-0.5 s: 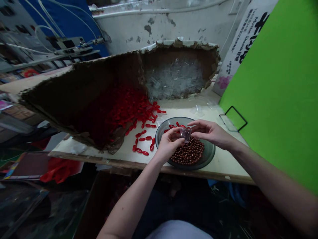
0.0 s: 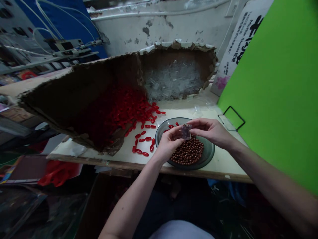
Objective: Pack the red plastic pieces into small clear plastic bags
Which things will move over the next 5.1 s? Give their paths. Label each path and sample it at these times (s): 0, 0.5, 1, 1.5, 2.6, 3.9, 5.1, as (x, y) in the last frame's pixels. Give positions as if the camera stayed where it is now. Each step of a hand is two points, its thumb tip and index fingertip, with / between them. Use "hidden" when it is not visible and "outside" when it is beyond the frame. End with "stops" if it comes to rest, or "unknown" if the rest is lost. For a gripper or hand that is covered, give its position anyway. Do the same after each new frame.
small clear plastic container: (186, 132) (183, 134) (184, 139) (182, 138) (167, 134) (179, 136) (189, 149)
red plastic cap: hidden hidden hidden hidden (178, 133) (181, 132) (194, 145)
left hand: (188, 141)/(187, 127) (184, 140)/(184, 129) (184, 145)/(186, 136) (182, 145)/(184, 134) (167, 133)/(168, 129) (180, 136)/(181, 132) (191, 139)/(193, 147)
right hand: (191, 132)/(187, 125) (189, 133)/(185, 128) (190, 141)/(188, 137) (193, 141)/(194, 138) (183, 134)/(181, 133) (187, 137)/(182, 131) (187, 113)/(174, 120)

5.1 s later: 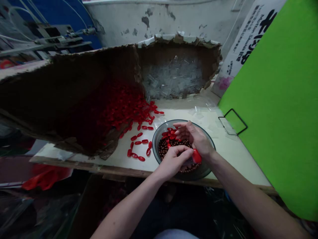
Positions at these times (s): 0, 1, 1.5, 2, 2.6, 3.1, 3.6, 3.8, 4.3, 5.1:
small clear plastic container: (190, 160) (188, 162) (107, 183) hidden hidden hidden hidden hidden hidden hidden
small clear plastic container: hidden hidden hidden (207, 132) (189, 146) (184, 149) (179, 152) (182, 148) (182, 145) (178, 136)
red plastic cap: (197, 157) (194, 160) (109, 178) hidden hidden hidden hidden hidden hidden hidden
left hand: (193, 150)/(195, 158) (193, 153)/(189, 163) (113, 178)/(109, 181) (108, 180)/(99, 177) (163, 139)/(165, 132) (165, 140)/(167, 135) (165, 139)/(167, 135) (170, 141)/(172, 135) (184, 151)/(183, 136) (181, 145)/(179, 128)
right hand: (190, 120)/(175, 125) (197, 130)/(181, 132) (212, 136)/(207, 131) (205, 135)/(203, 129) (188, 151)/(184, 147) (186, 152)/(184, 154) (180, 156)/(177, 153) (184, 149)/(182, 144) (187, 149)/(184, 142) (191, 142)/(187, 141)

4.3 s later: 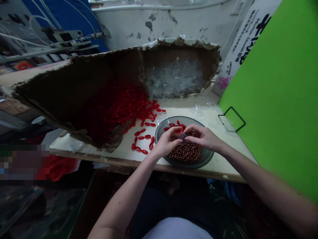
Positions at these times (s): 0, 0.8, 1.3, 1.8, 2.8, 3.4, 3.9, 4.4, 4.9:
small clear plastic container: (182, 136) (179, 127) (178, 127) (179, 135) (163, 131) (175, 136) (179, 137) (180, 139) (186, 142)
red plastic cap: hidden hidden hidden hidden (175, 129) (179, 133) (182, 133) (183, 136) (190, 138)
left hand: (183, 141)/(184, 129) (181, 134)/(179, 120) (180, 136)/(180, 120) (178, 143)/(180, 130) (165, 136)/(164, 126) (177, 139)/(179, 132) (182, 138)/(182, 130) (181, 138)/(182, 129) (186, 139)/(188, 130)
right hand: (186, 139)/(184, 134) (191, 134)/(187, 134) (186, 126)/(183, 123) (188, 133)/(186, 131) (176, 131)/(175, 129) (183, 134)/(178, 132) (186, 133)/(181, 131) (186, 140)/(181, 133) (197, 126)/(188, 131)

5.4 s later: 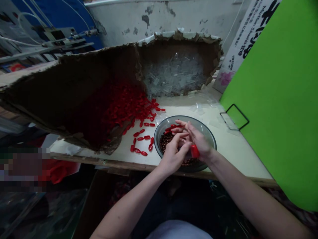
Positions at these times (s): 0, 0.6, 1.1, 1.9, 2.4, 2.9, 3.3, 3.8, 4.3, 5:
small clear plastic container: (189, 152) (181, 149) hidden hidden hidden hidden hidden hidden hidden hidden
small clear plastic container: hidden hidden (214, 123) hidden hidden (179, 135) (183, 134) (184, 133) (172, 131) (170, 137)
red plastic cap: (195, 151) (187, 147) hidden hidden hidden hidden hidden hidden hidden hidden
left hand: (190, 142)/(190, 135) (179, 134)/(184, 142) unknown
right hand: (189, 121)/(176, 122) (189, 122)/(178, 123) (219, 125)/(217, 121) (192, 140)/(188, 143) (173, 150)/(171, 151) (181, 137)/(178, 132) (189, 133)/(184, 126) (190, 131)/(188, 125) (181, 136)/(178, 134) (193, 128)/(190, 126)

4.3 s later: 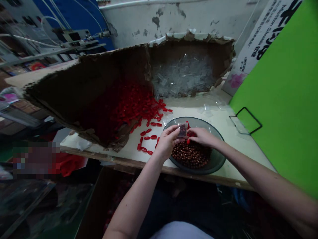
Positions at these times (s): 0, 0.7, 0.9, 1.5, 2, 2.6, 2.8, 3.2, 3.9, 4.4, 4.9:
small clear plastic container: (182, 131) (180, 137) (184, 139) (178, 136) (186, 139) (187, 140) (188, 140) (203, 152) (201, 153) hidden hidden
red plastic cap: hidden (201, 132) (201, 134) (189, 137) (191, 133) (192, 135) (193, 136) (209, 148) (207, 149) hidden hidden
left hand: (182, 129)/(181, 127) (179, 135)/(180, 134) (183, 137)/(184, 135) (184, 135)/(182, 133) (193, 141)/(191, 139) (193, 140)/(193, 140) (194, 140)/(194, 141) (207, 150)/(206, 152) (207, 149)/(204, 155) unknown
right hand: (189, 137)/(186, 135) (204, 130)/(200, 127) (205, 134)/(201, 130) (192, 142)/(190, 135) (195, 135)/(192, 131) (197, 143)/(190, 131) (198, 142)/(190, 132) (204, 121)/(189, 122) (206, 119)/(188, 124) (215, 123)/(216, 119) (212, 126)/(214, 124)

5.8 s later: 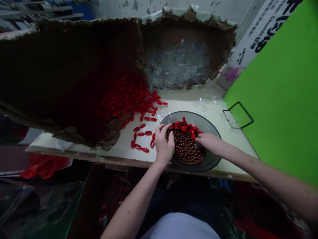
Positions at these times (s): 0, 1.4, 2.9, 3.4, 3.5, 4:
small clear plastic container: hidden (195, 139) (189, 145) (187, 138) (189, 139) (188, 137)
left hand: (171, 132)/(172, 125) (196, 148)/(194, 134) (188, 151)/(189, 138) (188, 146)/(185, 132) (189, 147)/(186, 133) (191, 147)/(187, 132)
right hand: (199, 143)/(197, 146) (201, 145)/(196, 131) (197, 149)/(195, 142) (198, 145)/(196, 143) (200, 142)/(196, 139) (201, 140)/(197, 137)

